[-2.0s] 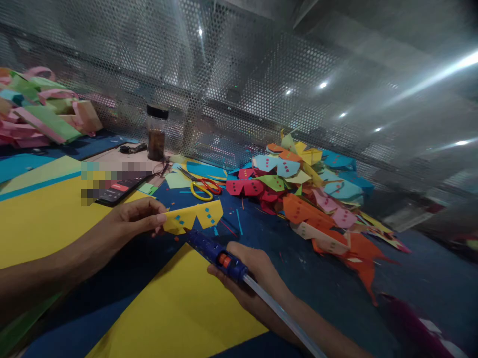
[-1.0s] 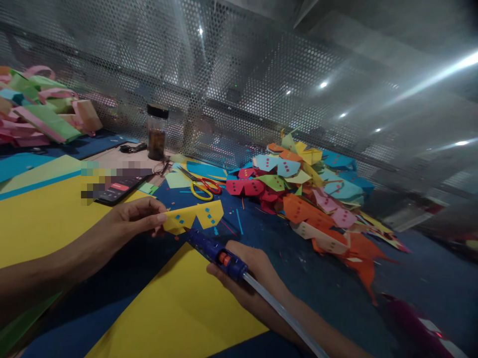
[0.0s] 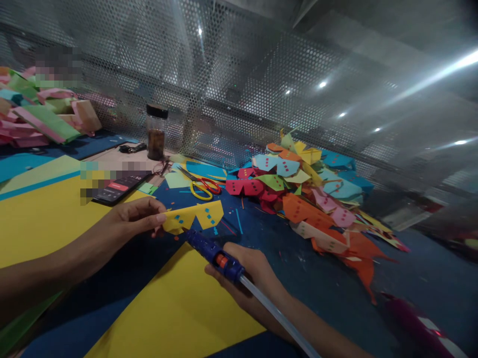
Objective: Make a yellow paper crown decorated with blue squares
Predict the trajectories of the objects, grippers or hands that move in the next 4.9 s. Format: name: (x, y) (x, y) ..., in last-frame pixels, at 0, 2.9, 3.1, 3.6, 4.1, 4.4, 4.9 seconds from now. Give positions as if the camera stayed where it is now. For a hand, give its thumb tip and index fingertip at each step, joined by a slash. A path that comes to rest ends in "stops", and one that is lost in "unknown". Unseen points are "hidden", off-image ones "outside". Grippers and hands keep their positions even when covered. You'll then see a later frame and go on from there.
blue hot glue gun: (216, 257) (255, 222) (255, 222) (255, 222) (264, 214) (277, 218) (236, 251)
right hand: (203, 268)/(230, 277) (248, 227)/(250, 228) (248, 227)/(250, 227) (248, 227)/(250, 230) (254, 220)/(260, 232) (252, 227)/(265, 247) (221, 270)/(227, 269)

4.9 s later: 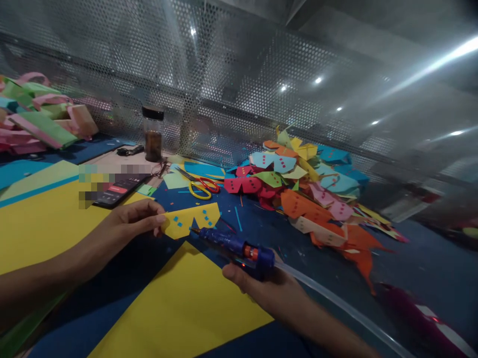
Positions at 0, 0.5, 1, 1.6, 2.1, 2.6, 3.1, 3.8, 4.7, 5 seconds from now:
yellow folded paper cutout with blue squares: (190, 218) (192, 222) (194, 225) (194, 226) (193, 227) (193, 229) (193, 233) (194, 236) (193, 227) (193, 226)
blue hot glue gun: (235, 248) (226, 261) (225, 272) (223, 277) (225, 280) (228, 279) (227, 284) (223, 288) (222, 282) (221, 280)
left hand: (170, 216)/(162, 226) (172, 220)/(163, 227) (170, 221)/(164, 228) (169, 226)/(163, 228) (170, 222)/(163, 228) (171, 225)/(164, 227) (171, 227)/(165, 230) (172, 233)/(165, 232) (168, 221)/(163, 227) (168, 222)/(163, 227)
right hand: (221, 267)/(228, 265) (212, 278)/(234, 287) (220, 277)/(228, 280) (232, 290)/(225, 282) (236, 278)/(231, 283) (238, 266)/(234, 272) (243, 268)/(235, 274) (241, 264)/(235, 276) (245, 263)/(232, 272) (248, 264)/(230, 270)

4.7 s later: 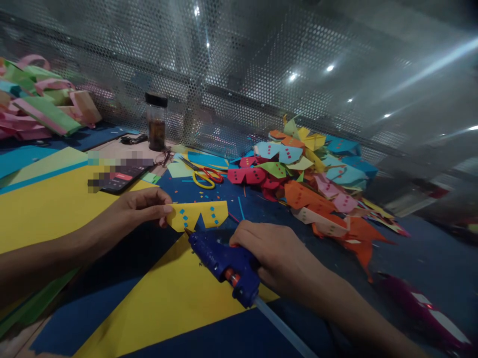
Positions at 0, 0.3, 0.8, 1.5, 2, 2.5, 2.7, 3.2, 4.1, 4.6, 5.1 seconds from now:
blue hot glue gun: (226, 265) (225, 263) (223, 261) (223, 258) (224, 259) (224, 255) (223, 254) (222, 257) stops

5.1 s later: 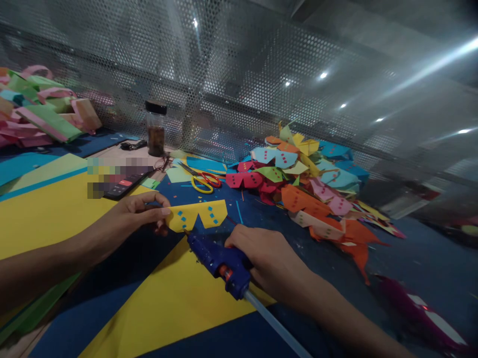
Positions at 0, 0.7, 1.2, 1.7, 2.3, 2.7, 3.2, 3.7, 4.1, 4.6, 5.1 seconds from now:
right hand: (244, 253)/(228, 254) (245, 253)/(226, 253) (241, 253)/(225, 253) (242, 253)/(226, 254) (244, 254)/(226, 254) (237, 251)/(226, 254) (234, 249)/(226, 252) (234, 249)/(225, 253) (234, 248)/(225, 252) (236, 248)/(225, 252) (230, 249)/(225, 251)

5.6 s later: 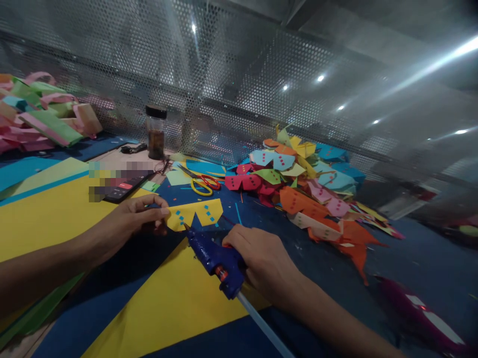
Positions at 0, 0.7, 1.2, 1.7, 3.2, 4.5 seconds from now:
yellow folded paper cutout with blue squares: (193, 213) (195, 215) (195, 216) (195, 214) (219, 220) (215, 223)
blue hot glue gun: (217, 261) (218, 258) (218, 258) (219, 259) (274, 241) (284, 249)
left hand: (174, 208)/(164, 214) (174, 210)/(166, 217) (176, 212)/(168, 217) (177, 210)/(167, 216) (198, 216)/(188, 215) (196, 231)/(183, 228)
right hand: (238, 248)/(225, 253) (237, 249)/(226, 252) (235, 252)/(226, 254) (231, 257)/(226, 257) (282, 252)/(271, 235) (223, 239)/(217, 239)

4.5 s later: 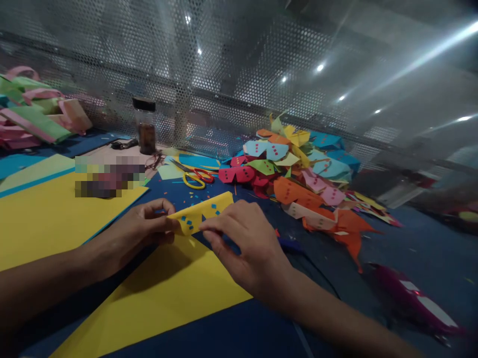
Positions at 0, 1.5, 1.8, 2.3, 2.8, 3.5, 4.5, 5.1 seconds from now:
yellow folded paper cutout with blue squares: (202, 214) (203, 217) (203, 217) (203, 217) (203, 217) (201, 215) (204, 231) (205, 234)
left hand: (183, 222)/(171, 221) (184, 227)/(169, 223) (184, 226)/(169, 223) (184, 225)/(169, 223) (183, 227)/(168, 222) (182, 223)/(169, 220) (186, 228)/(175, 227) (188, 235)/(179, 234)
right hand: (208, 228)/(202, 229) (202, 240)/(191, 232) (201, 240)/(190, 233) (201, 241)/(190, 235) (201, 242)/(190, 235) (210, 226)/(217, 226) (226, 215)/(229, 222) (227, 217)/(228, 224)

